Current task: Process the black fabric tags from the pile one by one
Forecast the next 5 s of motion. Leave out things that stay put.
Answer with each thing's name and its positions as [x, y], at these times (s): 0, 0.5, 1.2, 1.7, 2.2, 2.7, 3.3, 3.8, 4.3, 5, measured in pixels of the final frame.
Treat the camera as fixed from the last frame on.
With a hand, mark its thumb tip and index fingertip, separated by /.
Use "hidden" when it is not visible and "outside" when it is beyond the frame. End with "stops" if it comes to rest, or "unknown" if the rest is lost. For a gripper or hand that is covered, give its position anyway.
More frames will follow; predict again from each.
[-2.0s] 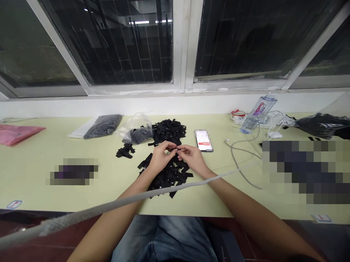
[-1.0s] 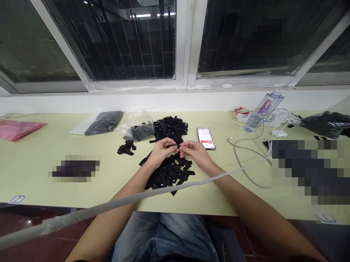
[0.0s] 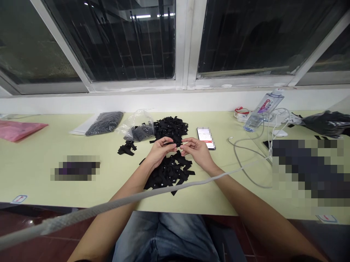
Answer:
left hand: [176, 146]/[173, 142] [178, 146]/[173, 143] [179, 148]/[175, 146] [180, 149]/[176, 146] [179, 148]/[176, 146] [179, 146]/[176, 143] [167, 137]/[175, 138] [176, 142]/[176, 139] [179, 147]/[179, 145] [180, 149]/[187, 141]
right hand: [181, 147]/[182, 143] [180, 148]/[181, 148] [180, 148]/[179, 149] [179, 148]/[179, 148] [180, 147]/[179, 147] [180, 147]/[181, 147] [181, 146]/[183, 146] [179, 148]/[181, 148] [181, 146]/[182, 148] [184, 145]/[184, 146]

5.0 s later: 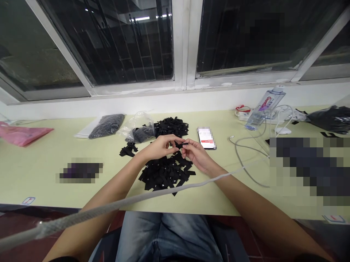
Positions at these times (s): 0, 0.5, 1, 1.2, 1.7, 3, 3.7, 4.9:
small black fabric tag: [181, 144] [174, 137] [167, 120] hidden hidden hidden hidden hidden
small black fabric tag: hidden hidden hidden hidden [162, 153] [172, 149] [161, 147] [176, 151]
left hand: [179, 150]/[186, 141] [172, 137]/[178, 135] [168, 119]/[170, 122] [167, 121]/[169, 117] [162, 155]/[162, 155] [174, 145]/[174, 142] [162, 145]/[162, 151] [176, 154]/[178, 151]
right hand: [183, 146]/[184, 147] [179, 151]/[181, 149] [179, 151]/[180, 154] [180, 151]/[180, 152] [180, 151]/[180, 153] [174, 154]/[176, 157] [179, 150]/[179, 152] [177, 151]/[175, 154]

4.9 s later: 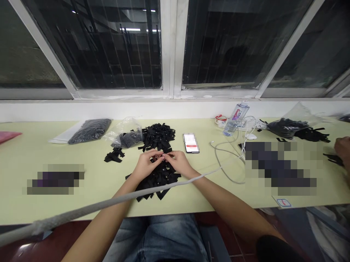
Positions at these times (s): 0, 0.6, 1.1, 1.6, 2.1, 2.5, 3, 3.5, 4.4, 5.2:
left hand: [164, 157]/[165, 155] [159, 154]/[160, 155] [163, 157]/[165, 156] [163, 158]/[165, 159] [164, 159]/[163, 161] [164, 158]/[163, 162] [166, 159]/[164, 162] [165, 160]/[163, 163] [160, 154]/[159, 155] [159, 151]/[159, 155]

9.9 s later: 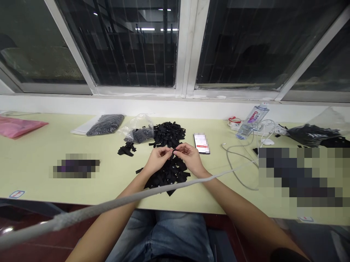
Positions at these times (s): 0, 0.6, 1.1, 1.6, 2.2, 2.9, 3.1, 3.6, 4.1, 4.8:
small black fabric tag: [173, 150] [174, 149] [174, 150] [174, 149] [175, 149] [167, 125] hidden hidden hidden hidden
left hand: [174, 151]/[174, 155] [175, 153]/[176, 156] [176, 152]/[176, 156] [176, 151]/[176, 154] [176, 150]/[175, 151] [168, 127]/[168, 123] [175, 143]/[176, 141] [179, 159]/[179, 154] [173, 153]/[174, 155] [172, 161]/[178, 155]
right hand: [175, 152]/[177, 150] [175, 152]/[176, 149] [176, 151]/[176, 150] [176, 150]/[176, 149] [183, 144]/[181, 137] [178, 158]/[178, 157] [179, 154]/[178, 153] [179, 150]/[178, 146] [177, 154]/[178, 146] [178, 154]/[179, 154]

